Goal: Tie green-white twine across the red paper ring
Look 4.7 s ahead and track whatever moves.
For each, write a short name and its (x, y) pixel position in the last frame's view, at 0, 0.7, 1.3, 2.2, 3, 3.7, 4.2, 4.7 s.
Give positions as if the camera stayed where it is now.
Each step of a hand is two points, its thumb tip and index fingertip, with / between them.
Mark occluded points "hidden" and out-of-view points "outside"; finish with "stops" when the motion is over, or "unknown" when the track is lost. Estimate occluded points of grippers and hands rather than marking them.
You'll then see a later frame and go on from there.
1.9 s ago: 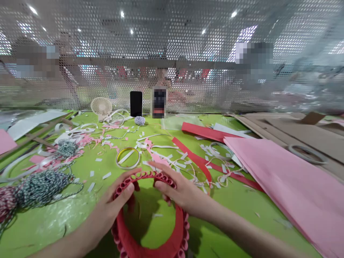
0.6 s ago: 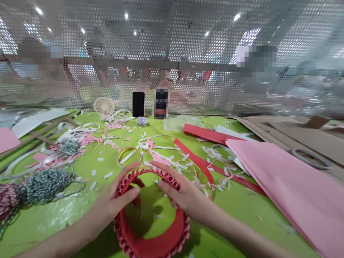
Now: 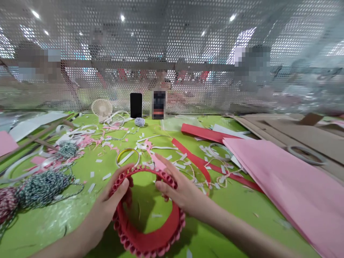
red paper ring with looped edge: (149, 211) (148, 222) (147, 223) (147, 209) (150, 221) (151, 211) (151, 193) (152, 210)
left hand: (129, 177)/(129, 167) (138, 187)/(146, 176) (136, 186)/(138, 179) (128, 175)/(132, 169) (135, 180)/(138, 167) (134, 180)/(137, 168) (134, 175)/(127, 159) unknown
right hand: (154, 180)/(153, 158) (152, 186)/(143, 175) (151, 186)/(143, 175) (154, 185)/(150, 161) (153, 185)/(152, 160) (158, 176)/(149, 168) (163, 168)/(159, 156) (158, 174)/(151, 166)

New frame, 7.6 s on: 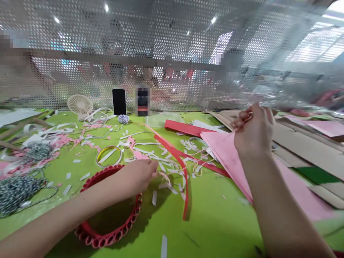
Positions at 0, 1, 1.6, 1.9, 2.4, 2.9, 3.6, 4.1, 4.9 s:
thin pink-white twine piece: (175, 172) (163, 156) (151, 147) (147, 128) (149, 144) (150, 130) (148, 130) (152, 150) (155, 149)
left hand: (151, 171)/(153, 175) (125, 144)/(139, 137) (136, 146)/(144, 146) (102, 117)/(116, 111) (131, 138)/(138, 144) (114, 137)/(114, 143) (113, 128)/(109, 136) (152, 160)/(145, 156) (122, 135)/(127, 140)
right hand: (248, 108)/(251, 113) (164, 149)/(163, 153) (155, 152)/(154, 157) (173, 137)/(171, 142) (166, 142)/(163, 147) (183, 131)/(181, 136) (183, 132)/(182, 136) (156, 151)/(159, 157) (185, 131)/(185, 127)

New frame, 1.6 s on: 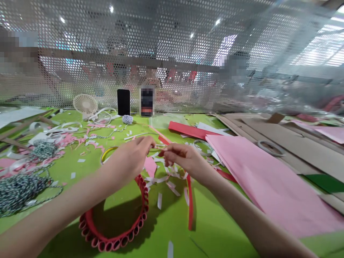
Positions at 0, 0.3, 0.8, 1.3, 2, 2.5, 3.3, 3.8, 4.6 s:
thin pink-white twine piece: (160, 148) (157, 129) (158, 146) (158, 131) (157, 131) (162, 152) (164, 150) (158, 158) (163, 154)
left hand: (143, 147)/(151, 147) (110, 116)/(124, 111) (139, 139)/(145, 145) (120, 137)/(119, 143) (120, 128)/(116, 136) (160, 161)/(152, 157) (130, 135)/(135, 141) (158, 158)/(158, 158) (162, 154)/(164, 159)
right hand: (163, 154)/(161, 159) (181, 139)/(178, 144) (173, 144)/(170, 149) (190, 133)/(188, 138) (190, 134)/(189, 138) (165, 152)/(167, 159) (192, 133)/(192, 129) (160, 159)/(161, 162) (161, 161)/(155, 163)

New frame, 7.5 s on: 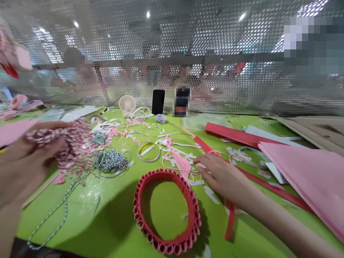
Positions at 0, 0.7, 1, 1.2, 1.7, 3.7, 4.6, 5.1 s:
red-white twine bundle: hidden hidden (163, 151) (177, 167) (179, 162) (201, 162) hidden hidden
right hand: (198, 166)/(192, 166) (197, 157)/(192, 161) (197, 154)/(191, 155) (179, 178)/(176, 170) (196, 156)/(194, 160) (198, 159)/(199, 143) (190, 183)/(185, 163) (187, 184)/(177, 169)

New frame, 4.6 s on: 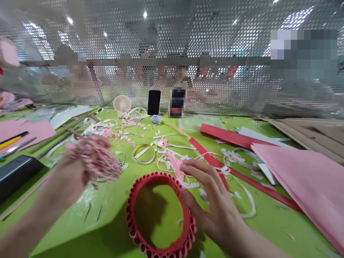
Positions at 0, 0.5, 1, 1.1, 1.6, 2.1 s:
large green-white twine bundle: (102, 163) (102, 163) (102, 163) (110, 164) (113, 138) (130, 149)
right hand: (186, 189)/(180, 168) (182, 189)/(172, 174) (181, 192)/(167, 178) (180, 192)/(167, 178) (179, 190)/(167, 176) (177, 186)/(169, 168)

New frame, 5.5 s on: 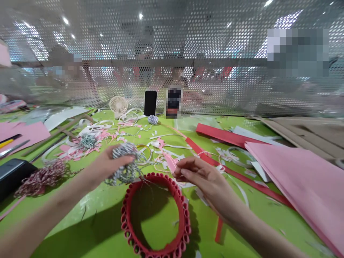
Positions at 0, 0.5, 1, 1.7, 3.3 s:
large green-white twine bundle: (126, 163) (95, 133) (81, 175) stops
small green-white twine bundle: (88, 142) (88, 142) (88, 142) hidden (196, 165)
left hand: (140, 161)/(134, 154) (106, 136)/(105, 130) unknown
right hand: (180, 170)/(178, 168) (177, 175)/(172, 174) (175, 177)/(169, 177) (175, 176)/(170, 177) (200, 158)/(200, 156)

